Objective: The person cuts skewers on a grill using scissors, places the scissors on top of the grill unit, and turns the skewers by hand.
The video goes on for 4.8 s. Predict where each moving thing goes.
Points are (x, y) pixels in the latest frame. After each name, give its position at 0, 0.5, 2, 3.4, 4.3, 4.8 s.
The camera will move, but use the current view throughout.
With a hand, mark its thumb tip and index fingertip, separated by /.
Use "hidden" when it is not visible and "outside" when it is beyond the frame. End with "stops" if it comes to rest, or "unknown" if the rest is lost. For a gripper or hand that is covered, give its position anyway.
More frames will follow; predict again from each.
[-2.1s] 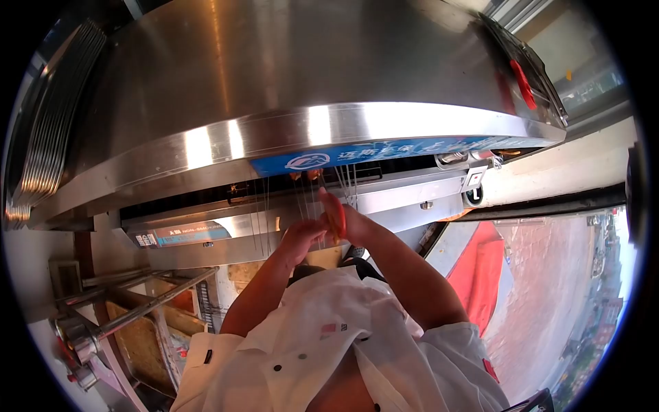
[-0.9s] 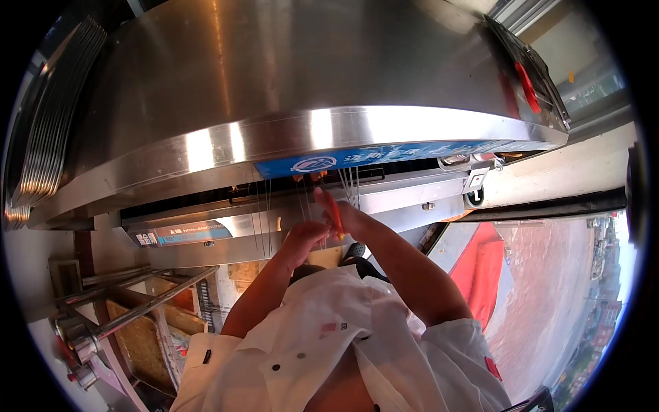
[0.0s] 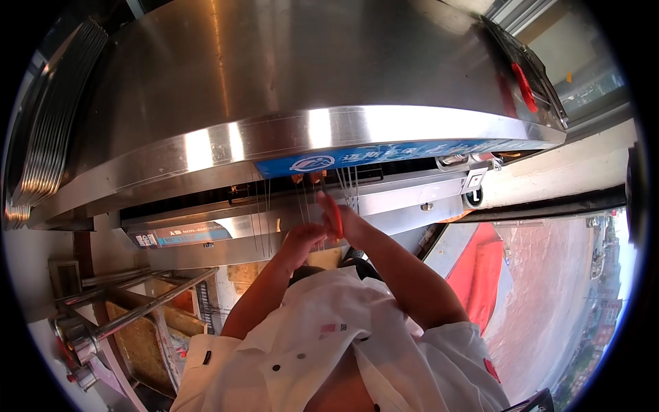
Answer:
red and yellow scissors: (334, 214) (331, 212) (342, 211) (339, 210) (340, 214) (350, 206)
left hand: (323, 231)/(326, 234) (321, 231)/(323, 234) (320, 208)/(327, 212) (323, 218)/(329, 219) stops
right hand: (324, 193)/(329, 225) (317, 192)/(322, 215) (336, 188)/(332, 225) (326, 190)/(333, 222) (328, 194)/(336, 227) (344, 185)/(333, 214)

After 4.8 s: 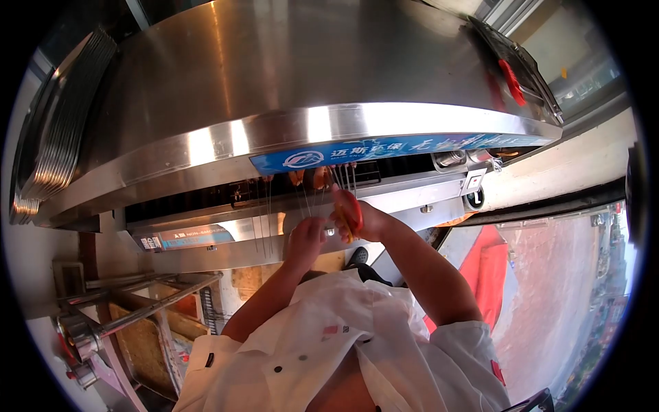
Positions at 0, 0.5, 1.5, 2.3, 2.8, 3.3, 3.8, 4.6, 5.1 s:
red and yellow scissors: (346, 206) (379, 204) (400, 171) (399, 171) (398, 168) (396, 168) (395, 168) (389, 169) (384, 170)
chicken wing skewer: (318, 178) (300, 176) (308, 183) (299, 182) hidden hidden hidden (297, 182) (297, 181)
left hand: (319, 221)/(324, 224) (286, 211)/(286, 218) (249, 195)/(244, 203) (243, 191)/(231, 180) unknown
right hand: (339, 185)/(330, 215) (375, 190)/(372, 223) (388, 184)/(386, 169) (384, 177)/(388, 170) (387, 175)/(388, 164) (385, 174)/(385, 162) (379, 175)/(380, 163) (373, 178)/(374, 164) (370, 182)/(370, 167)

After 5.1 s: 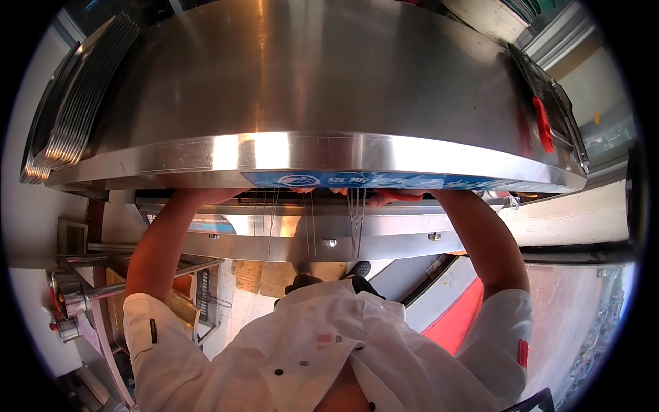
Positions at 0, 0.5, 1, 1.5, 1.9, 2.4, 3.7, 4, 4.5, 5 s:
red and yellow scissors: (394, 195) (392, 194) (393, 194) (416, 201) (405, 238) (378, 242) (388, 264) (385, 273) stops
chicken wing skewer: (305, 191) (303, 189) (303, 189) (309, 189) (325, 186) (333, 187) (331, 181) stops
left hand: (253, 185)/(243, 159) (250, 186)/(243, 159) (251, 185)/(242, 160) (288, 214)/(286, 222) (330, 222)/(334, 230) (333, 229)/(337, 235) (320, 251)/(306, 231) (275, 238)/(250, 220) (259, 235)/(245, 215) (276, 231)/(282, 221)
right hand: (377, 205)/(382, 189) (373, 209)/(379, 192) (376, 207)/(382, 189) (396, 203)/(402, 195) (399, 237)/(404, 253) (367, 233)/(385, 259) (389, 261)/(388, 284) (388, 268)/(386, 294) stops

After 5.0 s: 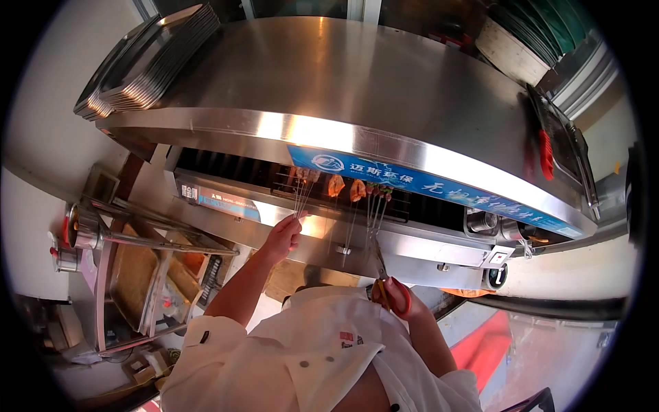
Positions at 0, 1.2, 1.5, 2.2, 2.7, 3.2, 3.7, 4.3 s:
red and yellow scissors: (386, 282) (370, 284) (370, 286) (366, 287) (364, 285) (366, 284) (365, 282) hidden
left hand: (299, 222)/(306, 215) (289, 214)/(299, 211) (287, 213)/(296, 214) (282, 219)/(282, 211) (307, 227)/(296, 209) (302, 218)/(303, 216) (307, 220)/(312, 220) (307, 221)/(311, 221)
right hand: (392, 277)/(380, 300) (372, 280)/(366, 304) (372, 281)/(366, 307) (368, 283)/(364, 308) (365, 282)/(359, 304) (370, 282)/(368, 305) (368, 279)/(368, 303) unknown

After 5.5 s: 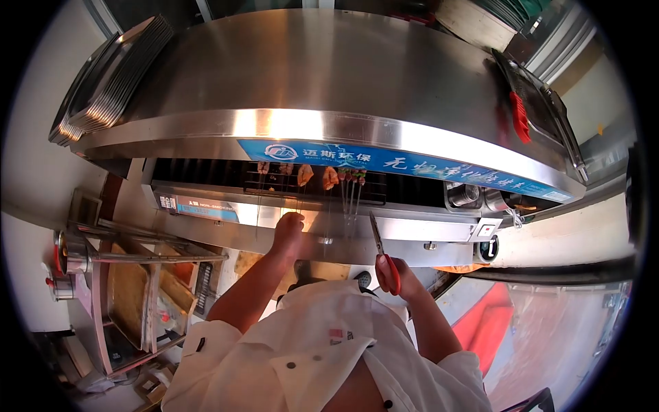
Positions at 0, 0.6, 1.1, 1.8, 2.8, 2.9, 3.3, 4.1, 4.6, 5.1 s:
red and yellow scissors: (384, 257) (406, 197) (380, 188) (379, 185) (372, 188) (371, 187) (374, 189) (366, 184) stops
left hand: (299, 216)/(303, 220) (251, 174)/(239, 182) (246, 168)/(246, 161) (245, 159)/(244, 150) (250, 162)/(247, 148) (250, 161)/(248, 148) (247, 157)/(245, 145) stops
right hand: (381, 256)/(384, 277) (391, 211)/(403, 200) (363, 204)/(373, 189) (364, 205)/(374, 186) (353, 202)/(355, 183) (354, 205)/(356, 181) (358, 202)/(368, 186) (348, 193)/(360, 184) (341, 191)/(352, 182) (347, 186)/(349, 177)

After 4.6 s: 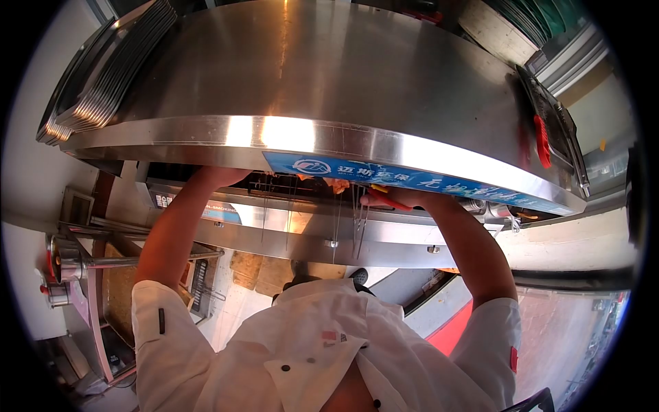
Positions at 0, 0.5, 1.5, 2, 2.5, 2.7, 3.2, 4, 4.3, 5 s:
red and yellow scissors: (384, 196) (383, 197) (394, 273) (389, 278) (384, 284) (395, 298) (580, 268) (563, 146) stops
left hand: (256, 157)/(254, 146) (256, 158)/(254, 147) (309, 221)/(313, 224) (312, 219)/(315, 223) (318, 259)/(308, 245) (323, 294)/(321, 279) (314, 282)/(305, 284) (282, 336)/(275, 337) (272, 311)/(268, 312) (364, 258)/(355, 243)
right hand: (361, 202)/(369, 191) (365, 195)/(364, 184) (388, 278)/(392, 288) (384, 282)/(384, 292) (378, 288)/(377, 296) (386, 310)/(390, 309) (575, 277)/(572, 286) (567, 139)/(573, 150) (543, 244)/(544, 238) (402, 328)/(400, 333)

